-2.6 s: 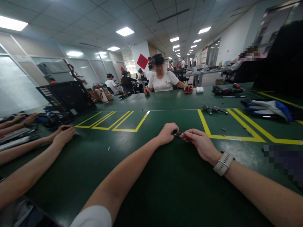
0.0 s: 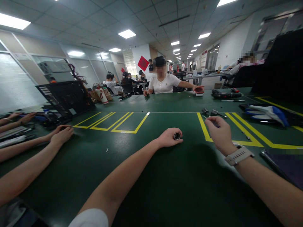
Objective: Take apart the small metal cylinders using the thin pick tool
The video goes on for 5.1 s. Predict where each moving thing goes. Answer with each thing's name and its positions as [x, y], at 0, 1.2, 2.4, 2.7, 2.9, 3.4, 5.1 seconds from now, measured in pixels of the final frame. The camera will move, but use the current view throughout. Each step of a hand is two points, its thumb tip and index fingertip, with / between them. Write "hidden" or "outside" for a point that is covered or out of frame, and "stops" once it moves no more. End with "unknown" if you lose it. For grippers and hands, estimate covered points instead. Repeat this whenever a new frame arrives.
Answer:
metal cylinder with shaft: [177, 136] [173, 131] [167, 126] [164, 122] [160, 122] [176, 149] [188, 181]
thin pick tool with purple handle: [206, 118] [213, 127] [198, 135] [182, 135] [170, 147] [182, 195] [215, 215]
left hand: [182, 142]/[182, 138] [180, 134]/[173, 131] [172, 130]/[169, 122] [166, 122]/[164, 117] [162, 122]/[160, 119] [175, 155]/[175, 143] [193, 192]/[192, 174]
right hand: [206, 121]/[205, 121] [210, 127]/[210, 124] [188, 132]/[186, 136] [178, 136]/[175, 133] [170, 155]/[165, 150] outside/[187, 223] outside

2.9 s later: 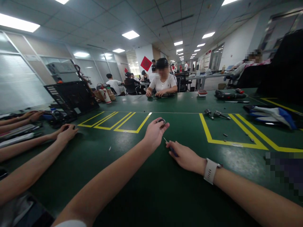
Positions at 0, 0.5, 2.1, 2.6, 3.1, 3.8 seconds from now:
metal cylinder with shaft: [161, 122] [177, 149] [188, 181] [185, 184] [182, 179] [183, 174]
thin pick tool with purple handle: [171, 147] [182, 194] [214, 215] [206, 212] outside [228, 196]
left hand: [163, 122]/[162, 119] [175, 154]/[176, 143] [193, 191]/[192, 174] [190, 185]/[190, 179] [188, 181]/[188, 174] [187, 182]/[187, 168]
right hand: [171, 154]/[166, 149] outside/[186, 221] outside [213, 224]/outside [227, 213]/outside [214, 188]/[223, 218]

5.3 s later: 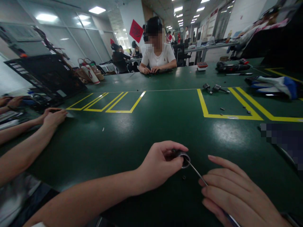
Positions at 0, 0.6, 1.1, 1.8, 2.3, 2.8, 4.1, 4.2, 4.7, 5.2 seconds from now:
metal cylinder with shaft: [183, 160] [183, 159] [179, 153] [177, 146] [181, 148] [181, 150] [180, 148] [181, 148] [183, 149] [193, 164]
thin pick tool with purple handle: [221, 205] [207, 189] [237, 203] [222, 175] [209, 190] [210, 188] [226, 163] [228, 162] [227, 164] [233, 159]
tiny metal ring: [184, 178] [184, 178] [184, 178] [184, 178] [185, 165] [186, 165] [189, 170] stops
left hand: [186, 161]/[190, 151] [185, 160]/[191, 150] [183, 156]/[185, 144] [180, 152]/[178, 138] [183, 152]/[182, 140] [182, 154]/[183, 143] [180, 151]/[180, 141] [180, 152]/[180, 141] [184, 154]/[184, 143] [196, 175]/[196, 157]
right hand: [210, 192]/[205, 200] [205, 194]/[203, 202] [213, 190]/[209, 197] [205, 172]/[210, 191] [219, 209]/[212, 214] [219, 204]/[215, 213] [209, 162]/[207, 173] [211, 161]/[207, 170] [207, 163]/[207, 173] [212, 156]/[212, 172]

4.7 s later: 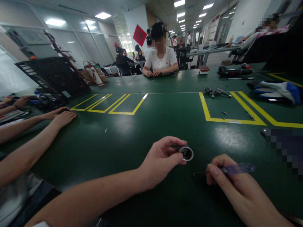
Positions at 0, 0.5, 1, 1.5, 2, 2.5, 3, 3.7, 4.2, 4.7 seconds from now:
metal cylinder with shaft: [186, 153] [197, 173] [192, 171] [188, 152] [187, 151] [203, 163] [200, 168] [197, 167] [195, 167] [173, 122]
thin pick tool with purple handle: [230, 170] [236, 165] [236, 163] [234, 167] [235, 207] [227, 202] [224, 207] [223, 213] [222, 212] [243, 144]
tiny metal ring: [194, 175] [193, 174] [193, 174] [194, 172] [193, 166] hidden hidden hidden hidden hidden
left hand: [187, 159]/[187, 147] [199, 180]/[199, 162] [197, 168]/[193, 152] [186, 152]/[186, 143] [186, 156]/[186, 141] [194, 167]/[195, 153] [190, 166]/[193, 160] [188, 164]/[194, 160] [188, 166]/[194, 160] [173, 125]/[175, 121]
right hand: [210, 168]/[210, 178] [216, 161]/[215, 178] [218, 157]/[217, 174] [212, 162]/[211, 178] [215, 192]/[203, 193] [209, 188]/[202, 186] [209, 194]/[199, 194] [219, 200]/[202, 195] [213, 201]/[202, 198] [220, 135]/[212, 127]

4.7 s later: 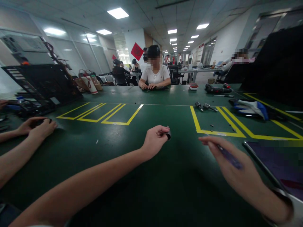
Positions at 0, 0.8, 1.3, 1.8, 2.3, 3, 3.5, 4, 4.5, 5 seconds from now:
metal cylinder with shaft: [168, 135] [185, 122] [184, 118] [209, 121] [208, 132] [190, 111] stops
thin pick tool with purple handle: [227, 155] hidden hidden hidden [166, 153] [180, 145] [216, 168] [210, 164] [213, 162] [213, 164]
metal cylinder with shaft: [198, 105] [198, 105] [194, 107] hidden hidden [150, 148] [155, 133] [166, 132] [169, 138] [179, 152]
left hand: [167, 137]/[170, 133] [184, 122]/[187, 119] [184, 119]/[186, 116] [209, 121]/[212, 118] [213, 134]/[213, 124] [147, 157]/[159, 147] [159, 131]/[159, 132] [167, 134]/[170, 126] [171, 138]/[172, 131] [184, 168]/[187, 146]
right hand: [208, 147]/[202, 140] [195, 111]/[199, 109] [195, 113]/[198, 110] unknown

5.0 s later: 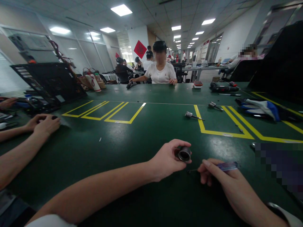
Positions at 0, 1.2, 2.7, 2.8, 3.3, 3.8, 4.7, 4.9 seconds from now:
thin pick tool with purple handle: [221, 167] [225, 173] [226, 190] [225, 190] [225, 192] [224, 191] [221, 174] [219, 175]
metal cylinder with shaft: [184, 154] [183, 153] [186, 154] [186, 154] [185, 154] [186, 154] [175, 143] [176, 144]
left hand: [188, 170]/[192, 146] [186, 167]/[189, 144] [187, 163]/[187, 145] [188, 163]/[188, 145] [186, 163]/[188, 146] [186, 161]/[189, 148] [179, 147]/[177, 134] [180, 147]/[178, 136]
right hand: [202, 159]/[198, 173] [203, 163]/[200, 178] [202, 177]/[193, 171] [201, 177]/[193, 170] [202, 178]/[192, 172] [200, 178]/[192, 171] [200, 164]/[195, 174] [199, 166]/[194, 176]

